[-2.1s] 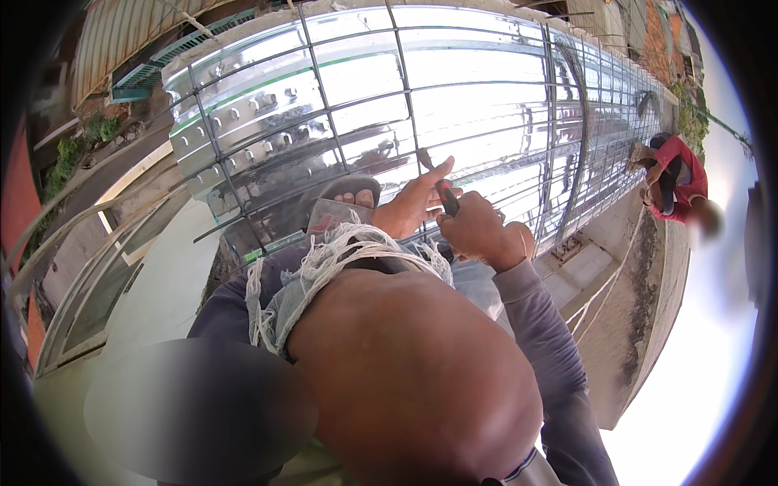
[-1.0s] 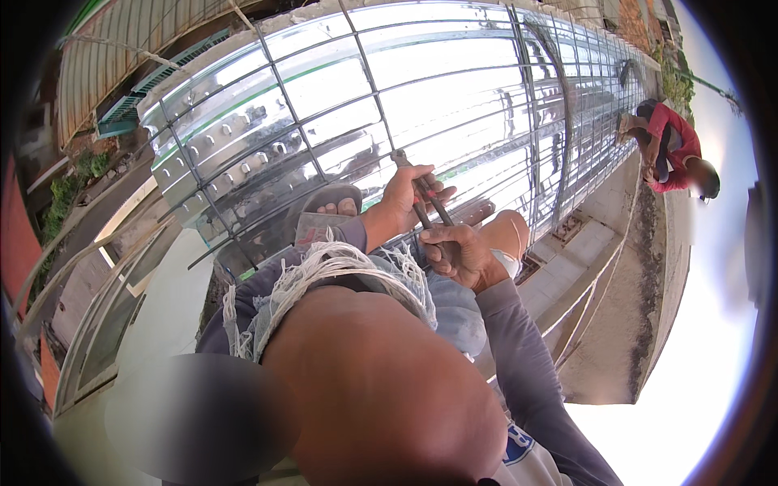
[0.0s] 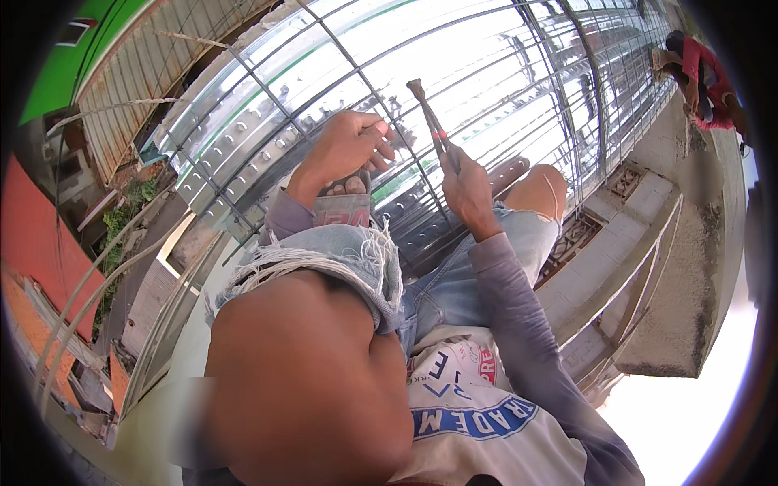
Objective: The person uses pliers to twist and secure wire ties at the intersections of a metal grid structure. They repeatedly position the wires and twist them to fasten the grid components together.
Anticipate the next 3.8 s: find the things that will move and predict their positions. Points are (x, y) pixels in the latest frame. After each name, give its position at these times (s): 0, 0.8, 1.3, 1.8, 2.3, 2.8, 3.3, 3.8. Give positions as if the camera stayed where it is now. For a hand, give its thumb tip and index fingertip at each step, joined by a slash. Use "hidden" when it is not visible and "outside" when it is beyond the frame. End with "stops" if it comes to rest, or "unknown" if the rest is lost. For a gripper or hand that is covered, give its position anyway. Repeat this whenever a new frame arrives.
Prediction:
metal pliers with red-banded handles: (438, 131) (442, 96) (442, 96) (442, 96) (442, 96) (444, 96) (461, 87) (470, 117)
thin metal tie wire: hidden (397, 161) (412, 159) (419, 163) (420, 159) (421, 161) hidden hidden
left hand: (386, 130)/(390, 143) (391, 158)/(392, 153) (398, 161)/(401, 153) (405, 156)/(401, 161) (421, 156)/(414, 162) (425, 158)/(414, 165) (249, 94)/(234, 90) (253, 92)/(239, 86)
right hand: (446, 155)/(446, 146) (455, 193)/(447, 185) (435, 167)/(426, 162) (435, 172)/(429, 175) (428, 157)/(426, 171) (461, 135)/(470, 126) (475, 121)/(477, 118) (487, 153)/(495, 158)

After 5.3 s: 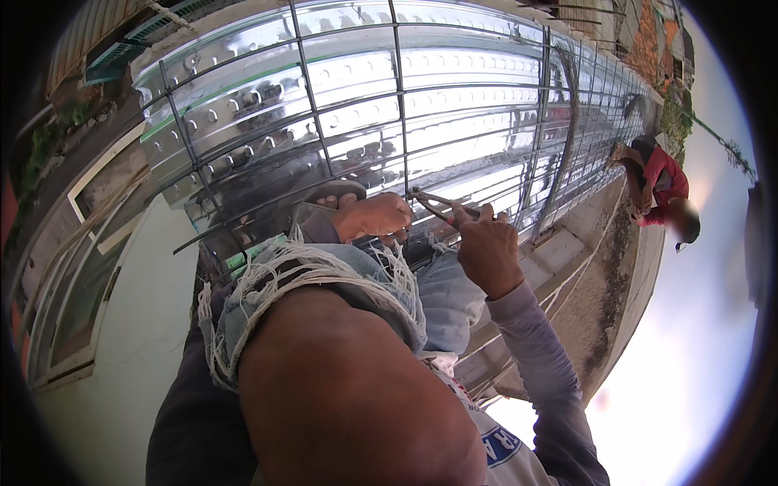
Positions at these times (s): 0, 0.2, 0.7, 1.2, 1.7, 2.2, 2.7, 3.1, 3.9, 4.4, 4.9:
metal pliers with red-banded handles: (457, 213) (456, 211) (442, 220) (430, 234) (433, 231) (436, 228) (439, 225) (419, 216) (395, 198) stops
thin metal tie wire: hidden hidden hidden hidden hidden hidden hidden hidden (428, 220) (414, 233) (395, 227)
left hand: (416, 223)/(413, 228) (420, 222)/(416, 227) (415, 219)/(411, 223) (405, 206)/(401, 208) (403, 191)/(399, 193) (407, 191)/(403, 193) (445, 207)/(441, 211) (401, 176)/(389, 188) (423, 216)/(412, 214) (407, 231)/(398, 223) (384, 229)/(380, 217)
right hand: (473, 234)/(462, 206) (473, 229)/(465, 202) (459, 243)/(460, 224) (430, 265)/(430, 259) (437, 241)/(436, 242) (440, 240)/(433, 245) (432, 249)/(421, 260) (409, 235)/(408, 220) (447, 220)/(435, 222) (428, 246)/(426, 246) (407, 233)/(403, 230)

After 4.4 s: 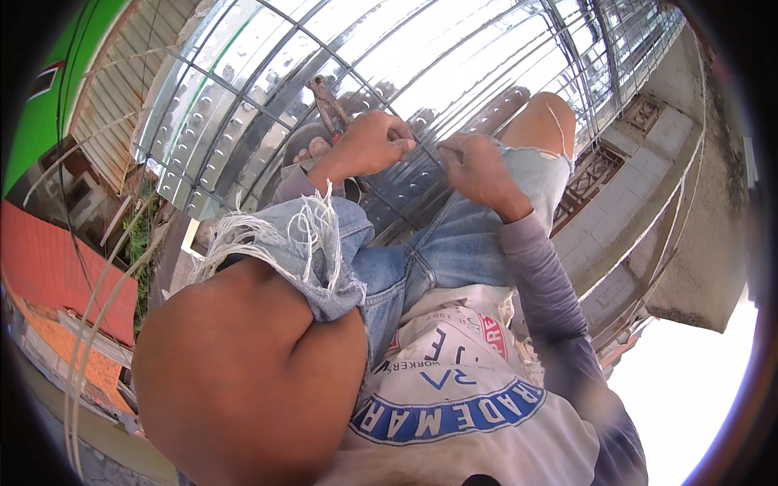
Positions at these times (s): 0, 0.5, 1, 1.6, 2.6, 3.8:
metal pliers with red-banded handles: (333, 115) (333, 115) (333, 115) (333, 115) (333, 115) (417, 144)
thin metal tie wire: (425, 145) (418, 147) (424, 150) (427, 152) (433, 149) (401, 125)
left hand: (413, 146)/(407, 141) (404, 153)/(399, 144) (411, 149)/(396, 147) (419, 139)/(408, 149) (426, 141)/(414, 145) (396, 117)/(391, 129)
right hand: (448, 152)/(449, 153) (434, 148)/(431, 146) (435, 148)/(434, 146) (437, 158)/(439, 176) (435, 148)/(440, 156) (427, 168)/(426, 162)

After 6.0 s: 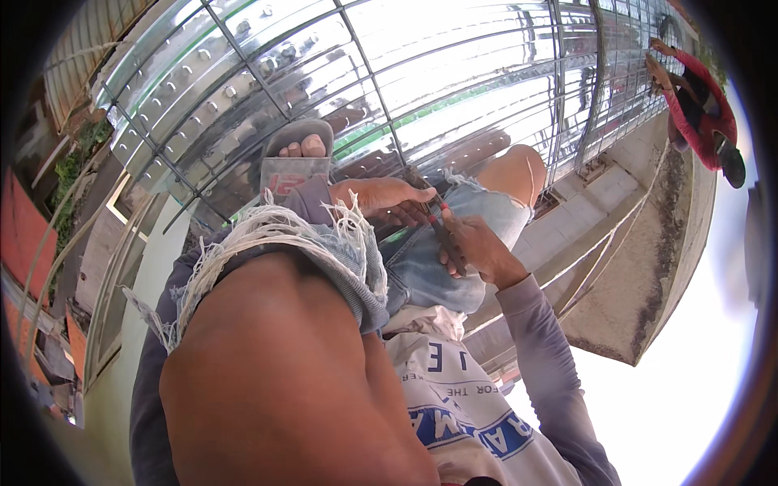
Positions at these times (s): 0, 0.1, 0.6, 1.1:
left hand: (436, 194)/(439, 212) (435, 189)/(439, 208) (436, 188)/(438, 209) (442, 202)/(430, 226)

